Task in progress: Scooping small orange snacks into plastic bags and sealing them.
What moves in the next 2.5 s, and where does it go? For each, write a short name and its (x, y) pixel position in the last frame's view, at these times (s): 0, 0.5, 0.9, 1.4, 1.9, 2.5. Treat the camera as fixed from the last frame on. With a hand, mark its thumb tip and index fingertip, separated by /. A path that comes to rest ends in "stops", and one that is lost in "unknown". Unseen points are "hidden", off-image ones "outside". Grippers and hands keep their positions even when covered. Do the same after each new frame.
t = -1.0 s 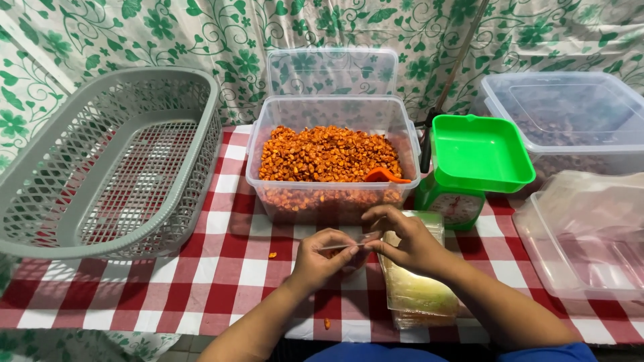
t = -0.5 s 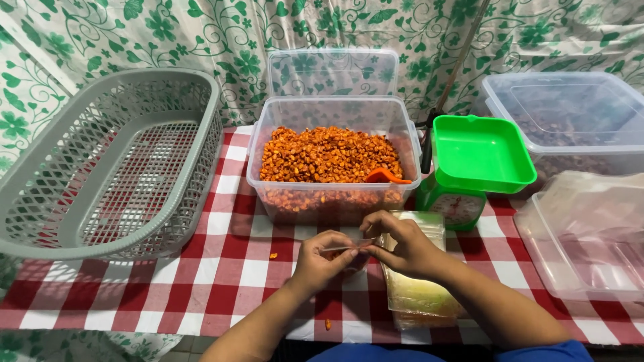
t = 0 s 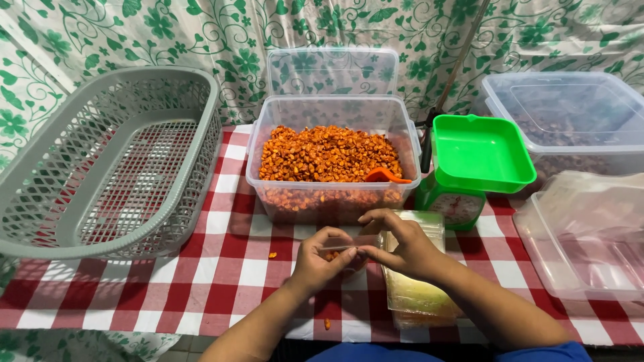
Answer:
right hand: (361, 247)/(360, 220) (361, 247)/(363, 235) (366, 241)/(366, 221) (362, 243)/(364, 221) (361, 244)/(362, 229) (356, 246)/(353, 226)

